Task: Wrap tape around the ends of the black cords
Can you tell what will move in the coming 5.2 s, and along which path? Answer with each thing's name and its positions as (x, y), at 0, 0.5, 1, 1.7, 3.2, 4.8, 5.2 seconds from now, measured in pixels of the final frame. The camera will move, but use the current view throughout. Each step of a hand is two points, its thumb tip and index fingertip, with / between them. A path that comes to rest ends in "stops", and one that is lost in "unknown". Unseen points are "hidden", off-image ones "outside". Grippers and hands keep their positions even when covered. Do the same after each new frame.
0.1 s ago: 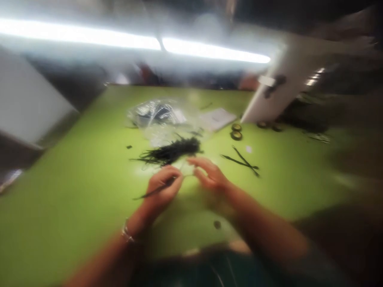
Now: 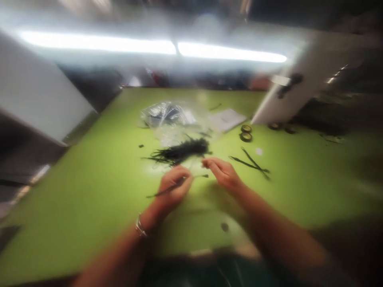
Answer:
black tape roll: hidden hidden hidden (183, 190) (186, 186) (195, 194) hidden
black looped cord: (178, 183) (183, 183) (177, 180) (182, 179) (179, 179) (185, 187) (186, 186)
left hand: (192, 177)/(192, 183) (196, 182)/(195, 180) (191, 178)/(190, 182) (192, 182)/(194, 181) (193, 177)/(189, 183) (202, 188)/(197, 191) unknown
right hand: (206, 163)/(200, 163) (199, 176)/(199, 181) (196, 180)/(194, 178) (201, 177)/(203, 184) (221, 158)/(219, 157) (262, 142)/(257, 146) (263, 143)/(258, 148)

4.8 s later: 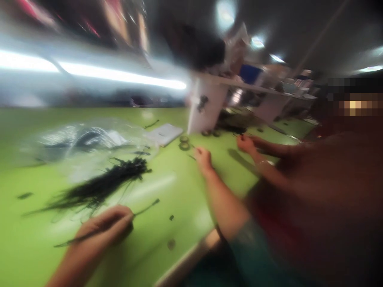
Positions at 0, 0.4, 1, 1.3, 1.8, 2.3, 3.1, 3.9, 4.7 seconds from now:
black tape roll: (125, 229) hidden hidden hidden (109, 240) hidden hidden hidden hidden
black looped cord: (108, 226) (110, 224) (113, 221) (116, 221) (114, 217) (129, 215) (128, 214) (130, 216) (128, 211)
right hand: (196, 149)/(194, 153) (196, 149)/(194, 154) (159, 175)/(153, 174) (134, 214)/(134, 223) (137, 208)/(130, 210) (135, 212)/(140, 219) (133, 211)/(139, 219) (134, 213)/(137, 222) (137, 206)/(134, 204)

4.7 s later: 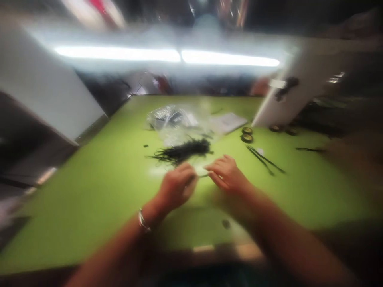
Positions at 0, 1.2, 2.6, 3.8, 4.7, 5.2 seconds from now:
left hand: (197, 179)/(198, 182) (201, 181)/(201, 179) (199, 173)/(197, 179) (198, 180)/(198, 184) (202, 176)/(202, 180) (205, 181)/(203, 187)
right hand: (206, 175)/(203, 174) (206, 176)/(206, 181) (206, 177)/(202, 176) (204, 178)/(201, 179) (204, 176)/(210, 187) (205, 183)/(211, 191)

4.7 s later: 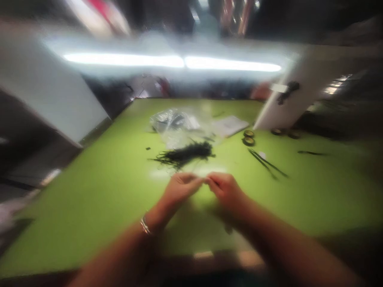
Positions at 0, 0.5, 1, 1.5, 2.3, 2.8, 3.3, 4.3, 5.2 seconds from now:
black tape roll: hidden hidden hidden hidden (197, 199) hidden hidden hidden (191, 189)
black looped cord: (204, 180) (205, 183) (243, 253) (335, 205) (274, 157) (263, 164) stops
left hand: (204, 180)/(204, 183) (207, 184)/(205, 191) outside (226, 267)/(215, 277) (209, 184)/(206, 192) (203, 183)/(202, 177) (206, 180)/(207, 186) (195, 170)/(192, 175) (199, 174)/(199, 178)
right hand: (206, 179)/(212, 190) (207, 186)/(213, 195) outside (325, 209)/(305, 206) (273, 153)/(271, 160) (200, 182)/(202, 186) (204, 175)/(208, 182) (188, 147)/(190, 151) (202, 173)/(201, 173)

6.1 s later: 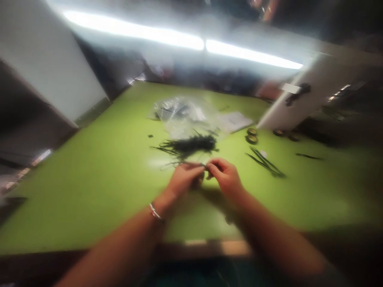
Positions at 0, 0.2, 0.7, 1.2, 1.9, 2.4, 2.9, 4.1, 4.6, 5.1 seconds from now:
black looped cord: (190, 163) (191, 163) (186, 163) (195, 163) (191, 162) (191, 163) (192, 163) (194, 163) (198, 164) (192, 165)
right hand: (207, 165)/(207, 166) (207, 165)/(207, 166) (211, 162)/(209, 162) (214, 160)/(214, 163) (209, 166)/(208, 169) (209, 166)/(209, 170) (208, 168)/(206, 164) (213, 168)/(207, 162) (210, 169)/(210, 175) (209, 171)/(204, 173)

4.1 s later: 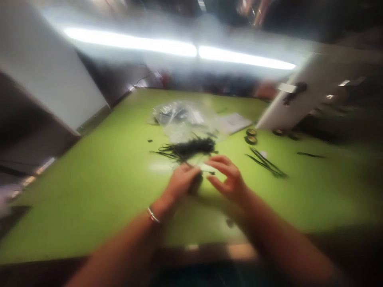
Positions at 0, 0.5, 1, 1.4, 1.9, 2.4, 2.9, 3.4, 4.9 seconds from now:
right hand: (211, 171)/(205, 164) (209, 172)/(209, 177) (207, 173)/(203, 175) (207, 170)/(210, 179) (210, 174)/(205, 176) (207, 173)/(211, 182) (214, 170)/(212, 175) (209, 174)/(209, 180) (213, 173)/(209, 178)

